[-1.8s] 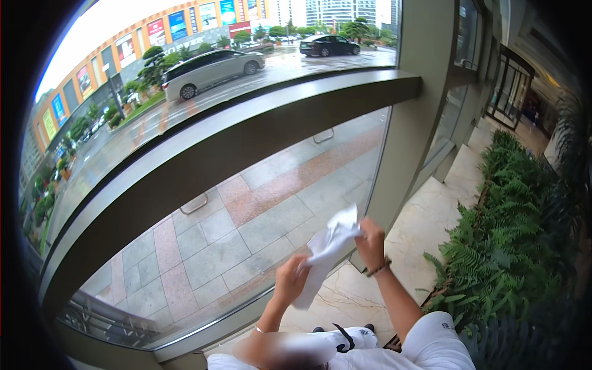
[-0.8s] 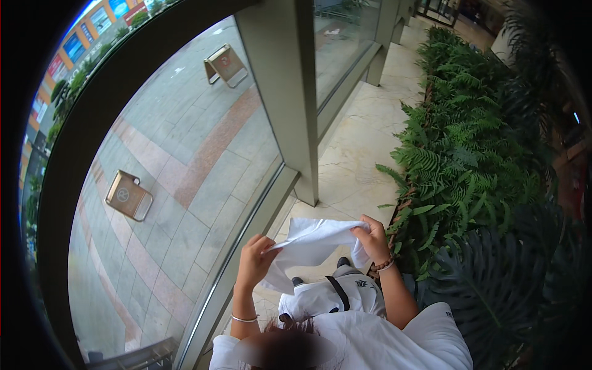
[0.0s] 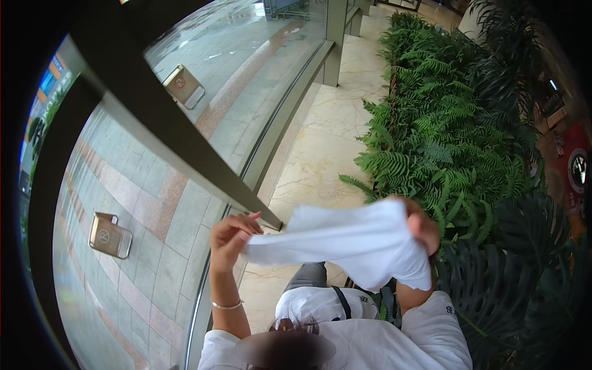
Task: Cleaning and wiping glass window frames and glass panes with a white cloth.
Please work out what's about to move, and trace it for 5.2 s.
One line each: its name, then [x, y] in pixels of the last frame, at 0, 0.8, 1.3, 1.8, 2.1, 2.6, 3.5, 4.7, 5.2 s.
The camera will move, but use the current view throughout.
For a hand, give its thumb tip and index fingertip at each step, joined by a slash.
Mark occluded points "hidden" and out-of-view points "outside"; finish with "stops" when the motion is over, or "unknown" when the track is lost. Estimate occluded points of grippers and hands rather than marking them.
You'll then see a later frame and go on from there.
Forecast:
white cleaning cloth: [340, 240] [342, 166] [327, 118] [338, 99] [348, 94] [344, 87] [358, 97] [334, 137] [327, 118]
left hand: [252, 235]/[257, 229] [334, 169]/[329, 166] [325, 134]/[319, 130] [285, 108]/[281, 108] [303, 107]/[299, 105] [277, 94]/[274, 95] [327, 128]/[324, 112] [306, 151]/[312, 151] [299, 143]/[295, 141]
right hand: [415, 212]/[377, 206] [363, 156]/[359, 154] [346, 107]/[340, 105] [379, 89]/[376, 86] [387, 85]/[383, 79] [391, 86]/[390, 79] [398, 78]/[398, 75] [373, 130]/[361, 130] [367, 112]/[359, 101]

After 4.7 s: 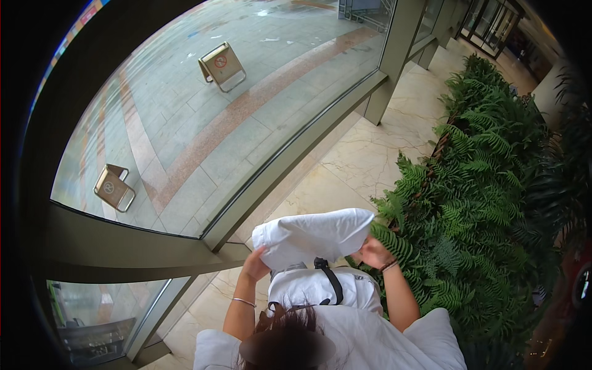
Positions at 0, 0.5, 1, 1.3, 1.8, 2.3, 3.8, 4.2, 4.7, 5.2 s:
white cleaning cloth: [313, 236] [305, 221] [301, 216] [286, 219] [182, 178] [60, 115] [62, 136] [60, 136] [85, 95] [176, 5]
left hand: [268, 246]/[282, 241] [258, 242]/[257, 234] [225, 235]/[224, 227] [205, 226]/[204, 218] [110, 233]/[114, 230] unknown
right hand: [365, 245]/[356, 231] [360, 232]/[363, 207] [364, 218]/[372, 189] [381, 199]/[378, 189] [312, 83]/[304, 73] [96, 54]/[97, 26] [72, 119]/[73, 100] [61, 138]/[62, 118] [73, 114]/[72, 93] [171, 9]/outside

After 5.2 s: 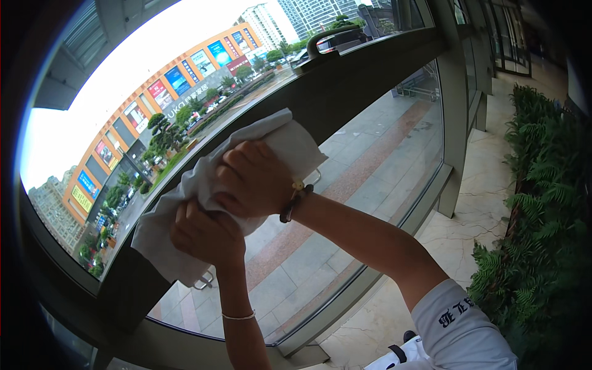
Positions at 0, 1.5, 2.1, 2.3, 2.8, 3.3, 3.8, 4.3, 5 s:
white cleaning cloth: [222, 192] [142, 284] [143, 285] [141, 285] [144, 284] [149, 283] [177, 274] [114, 334] [148, 352]
left hand: [214, 204]/[193, 199] [141, 289]/[129, 283] [147, 294]/[129, 287] [141, 300]/[126, 290] [76, 299]/[53, 301] [77, 302]/[60, 297] [181, 312]/[163, 305] [102, 343]/[93, 341] outside/[151, 362]
right hand: [219, 198]/[224, 174] [138, 278]/[136, 273] [146, 283]/[138, 271] [147, 278]/[137, 268] [144, 277]/[138, 266] [147, 274]/[143, 259] [157, 250]/[155, 245] [113, 312]/[104, 301] [161, 356]/[151, 335]

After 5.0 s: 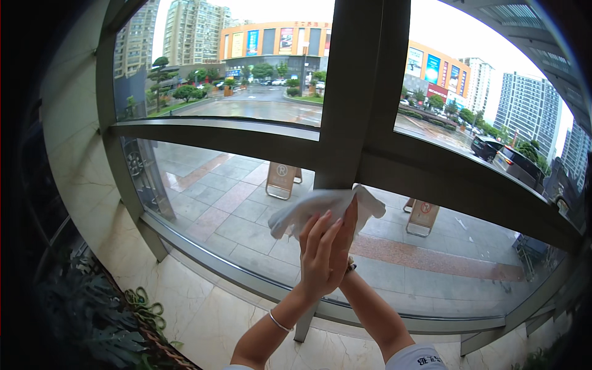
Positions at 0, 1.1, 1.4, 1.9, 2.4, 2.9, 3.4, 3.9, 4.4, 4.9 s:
white cleaning cloth: [326, 207] [323, 248] [327, 254] [331, 249] [353, 161] [355, 178] [357, 164] [353, 182] [356, 169] [355, 189]
left hand: [342, 247]/[333, 220] [333, 271]/[322, 237] [319, 272]/[321, 247] [323, 269]/[327, 241] [346, 229]/[339, 176] [341, 238]/[335, 191] [350, 212]/[335, 167] [340, 198]/[334, 179] [341, 201]/[339, 156] [353, 216]/[339, 172]
right hand: [312, 221]/[349, 202] [329, 255]/[361, 248] [354, 255]/[373, 243] [368, 246]/[370, 249] [399, 113]/[407, 121] [388, 160]/[401, 160] [398, 148]/[400, 158] [384, 177]/[392, 181] [378, 171]/[384, 175] [370, 201]/[376, 198]

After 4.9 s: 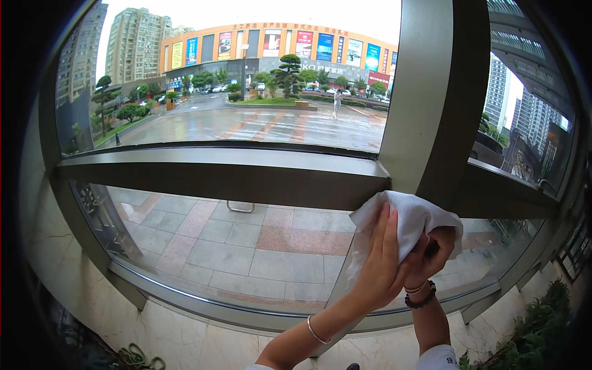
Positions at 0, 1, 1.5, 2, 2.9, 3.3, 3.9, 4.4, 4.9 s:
white cleaning cloth: [407, 225] [405, 225] [389, 262] [410, 224] [393, 253] [409, 229] [382, 266] [399, 241] [386, 258]
left hand: [411, 255]/[391, 210] [413, 253]/[397, 210] [393, 283]/[379, 251] [414, 245]/[397, 199] [381, 243]/[381, 240] [396, 216]/[396, 209] [369, 271]/[365, 250] [371, 245]/[371, 226] [364, 259]/[362, 246]
right hand: [420, 233]/[431, 231] [428, 224]/[435, 239] [405, 263]/[411, 274] [430, 216]/[438, 235] [410, 249]/[417, 267] [425, 217]/[432, 240] [382, 273]/[391, 278] [405, 238]/[415, 237] [394, 256]/[402, 256]

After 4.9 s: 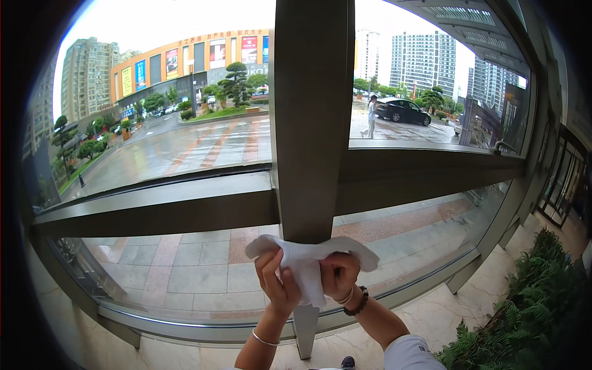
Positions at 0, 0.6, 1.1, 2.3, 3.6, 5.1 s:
white cleaning cloth: [309, 263] [311, 236] [301, 266] [307, 240] [304, 284] [311, 250]
left hand: [286, 266]/[281, 255] [266, 234]/[266, 229] [262, 264]/[261, 251] [266, 246]/[266, 237] [291, 285]/[286, 277] [271, 246]/[273, 244]
right hand: [319, 259]/[325, 258] [316, 244]/[317, 242] [308, 268]/[312, 266] [318, 236]/[322, 236] [315, 288]/[313, 288] [314, 240]/[318, 230]

